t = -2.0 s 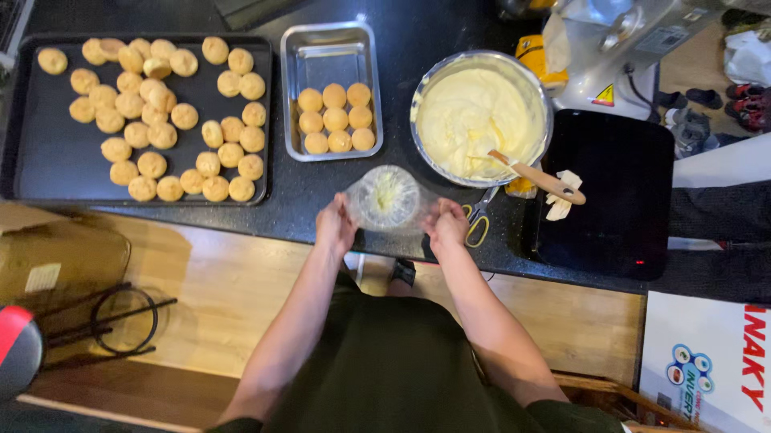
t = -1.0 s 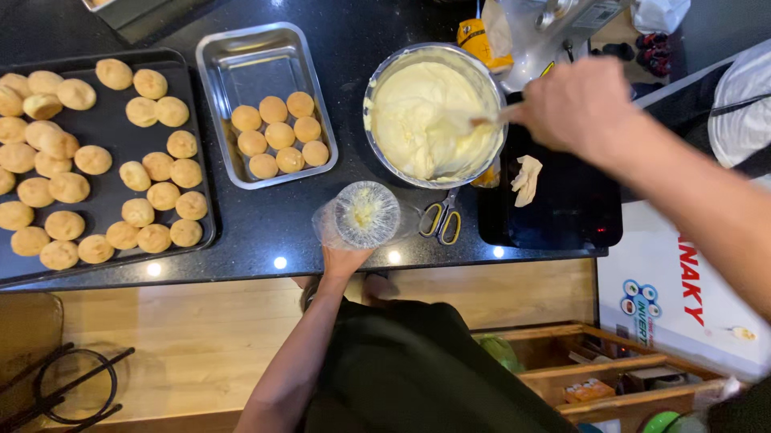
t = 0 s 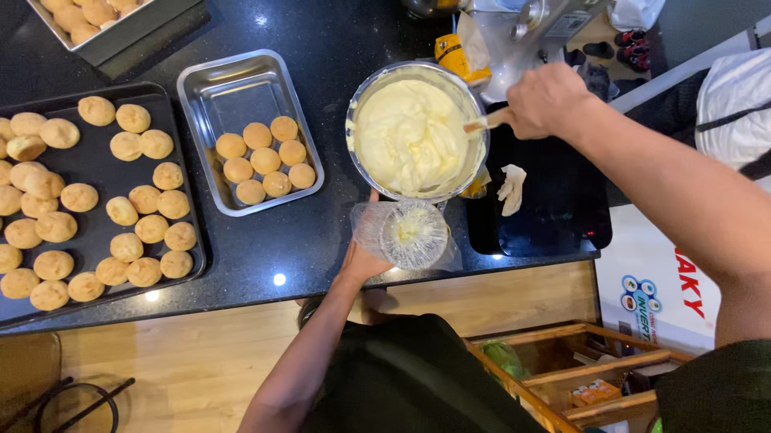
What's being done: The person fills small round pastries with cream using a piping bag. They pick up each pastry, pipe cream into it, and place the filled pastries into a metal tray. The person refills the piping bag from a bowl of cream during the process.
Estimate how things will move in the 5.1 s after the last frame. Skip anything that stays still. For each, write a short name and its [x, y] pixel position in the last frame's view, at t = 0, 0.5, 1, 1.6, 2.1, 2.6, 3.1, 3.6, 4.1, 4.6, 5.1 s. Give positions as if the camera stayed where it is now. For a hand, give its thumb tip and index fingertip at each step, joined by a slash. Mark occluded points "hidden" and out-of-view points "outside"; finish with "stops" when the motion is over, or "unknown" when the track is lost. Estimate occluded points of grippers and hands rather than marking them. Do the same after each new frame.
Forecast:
clear plastic piping bag: [410, 235] [419, 233] [342, 227] [373, 232] [378, 268] [366, 259] [393, 243] [409, 236] [356, 223] [387, 231] [364, 243]
clear plastic cup: [411, 237] [420, 235] [343, 229] [374, 236] [379, 271] [367, 262] [396, 245] [411, 239] [359, 225] [388, 235] [365, 245]
wooden-handled spatula: [484, 123] [460, 181] [468, 154] [423, 200] [388, 264] [417, 285] [483, 113] [450, 179] [462, 152] [433, 207] [444, 234]
left hand: [414, 251]/[371, 184] [427, 263]/[384, 190] [367, 258]/[329, 220] [386, 260]/[343, 222] [392, 286]/[358, 245] [383, 303]/[358, 249] [404, 274]/[376, 204] [416, 267]/[380, 190] [367, 269]/[348, 217] [395, 266]/[375, 214] [386, 290]/[372, 249]
right hand: [506, 118]/[532, 109] [483, 181]/[503, 197] [504, 167]/[510, 184] [462, 182]/[500, 162] [422, 266]/[427, 248] [509, 304]/[499, 291] [509, 112]/[536, 101] [472, 177]/[493, 191] [503, 168]/[508, 187] [479, 199]/[500, 183] [540, 224]/[527, 210]

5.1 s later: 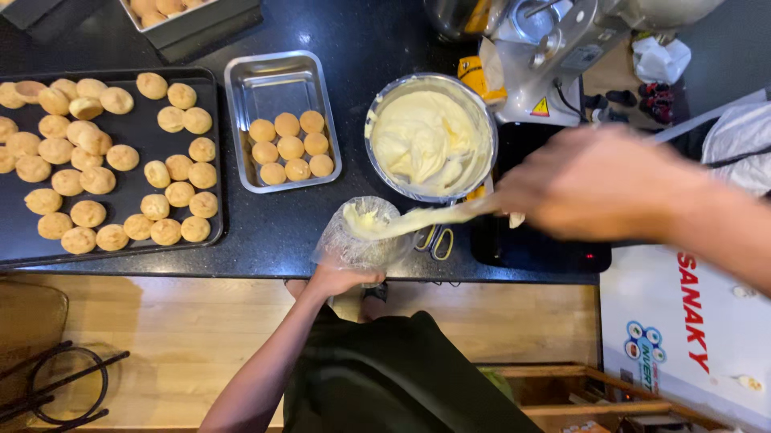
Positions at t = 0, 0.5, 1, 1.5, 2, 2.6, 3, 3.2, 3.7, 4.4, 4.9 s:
clear plastic piping bag: [364, 231] [400, 223] [413, 223] [357, 200] [375, 222] [389, 220] [405, 223] [407, 226] [408, 223] [360, 210] [388, 221]
clear plastic cup: [365, 233] [402, 225] [415, 224] [361, 202] [377, 225] [391, 219] [407, 221] [410, 224] [410, 221] [364, 211] [390, 224]
wooden-handled spatula: [440, 215] [481, 158] [444, 195] [472, 150] [417, 214] [466, 127] [495, 134] [489, 145] [453, 183] [470, 170] [448, 193]
left hand: [379, 278]/[371, 239] [405, 255]/[386, 182] [416, 264]/[397, 190] [363, 248]/[348, 192] [385, 271]/[384, 229] [389, 256]/[378, 187] [404, 257]/[388, 180] [405, 260]/[387, 184] [407, 264]/[389, 182] [364, 255]/[351, 194] [389, 259]/[375, 202]
right hand: [527, 208]/[517, 196] [474, 162]/[524, 151] [464, 201]/[476, 221] [512, 171]/[510, 182] [462, 212]/[474, 203] [487, 129]/[506, 127] [520, 128]/[546, 125] [517, 143]/[535, 142] [474, 181]/[497, 194] [506, 185]/[512, 204] [491, 173]/[522, 169]

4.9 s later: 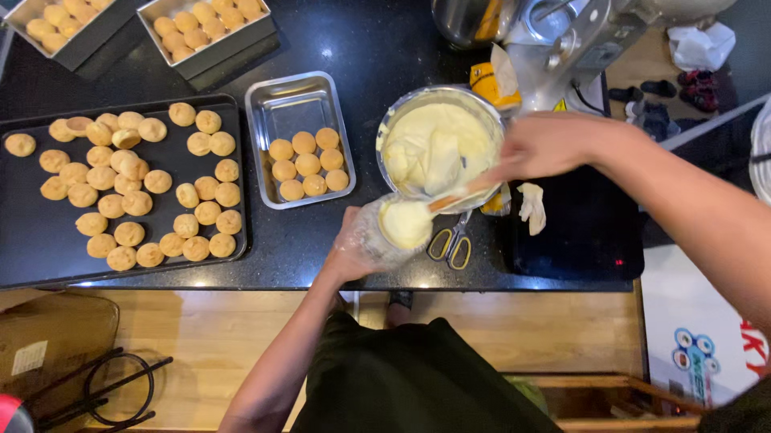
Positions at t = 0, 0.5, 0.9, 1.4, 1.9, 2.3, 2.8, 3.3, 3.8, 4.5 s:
clear plastic piping bag: [394, 227] [374, 239] [387, 240] [375, 245] [369, 240] [322, 179] [225, 47] [381, 116] [425, 104] [472, 129]
clear plastic cup: [394, 231] [371, 244] [389, 241] [371, 240] stops
wooden-handled spatula: [452, 200] [410, 219] [470, 159] [471, 180] stops
left hand: [395, 265]/[382, 209] [389, 283]/[386, 244] [391, 276]/[388, 231] [336, 269]/[336, 247] [314, 231]/[334, 233] [234, 167]/[259, 175] outside [468, 120]/[439, 58] [504, 82]/[468, 33] [463, 155]/[457, 104]
right hand: [490, 179]/[524, 174] [466, 217]/[447, 205] [487, 167]/[523, 172] [519, 233]/[487, 243] [421, 225]/[405, 225] [426, 143]/[422, 145] outside [378, 78]/[371, 53] [419, 83]/[404, 69] [509, 92]/[481, 80]

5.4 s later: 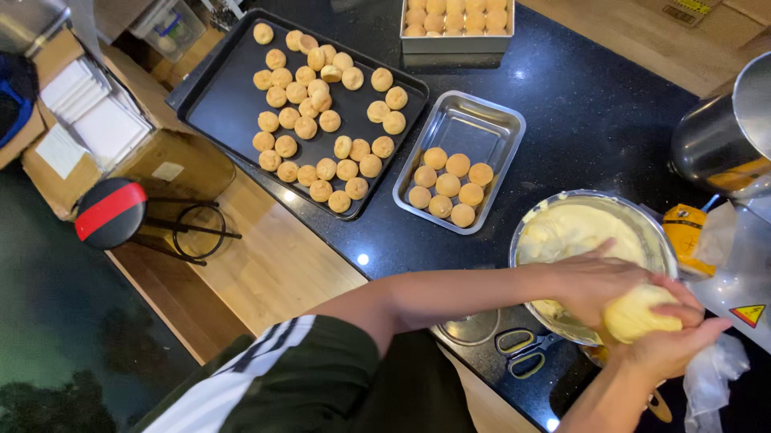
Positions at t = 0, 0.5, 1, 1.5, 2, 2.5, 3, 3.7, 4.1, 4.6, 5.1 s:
clear plastic piping bag: [641, 313] [637, 315] [628, 347] [611, 348] [611, 332] [633, 339] [636, 347] [621, 335] [612, 329] [609, 320] [597, 318]
small round pastry: [396, 97] [396, 97] [396, 97] [408, 92] [522, 187] [574, 244] [570, 256] [561, 255] [554, 249] [546, 242] [541, 242]
left hand: [602, 333]/[649, 277] [389, 138]/[388, 124] [404, 94]/[406, 78] [404, 89]/[406, 82] [519, 184]/[527, 175] [571, 238]/[586, 233] [571, 257]/[582, 246] [562, 251]/[572, 246] [554, 245]/[564, 242] [548, 239]/[555, 233] [543, 239]/[550, 232]
right hand: [732, 329]/[662, 324] [721, 373]/[672, 358] [658, 384]/[683, 375] [685, 421]/[636, 401] [694, 398]/[644, 388] [728, 396]/[679, 403] [733, 396]/[683, 407] [717, 380]/[671, 393] [705, 372]/[662, 386] [705, 366]/[663, 374] [688, 358]/[648, 369]

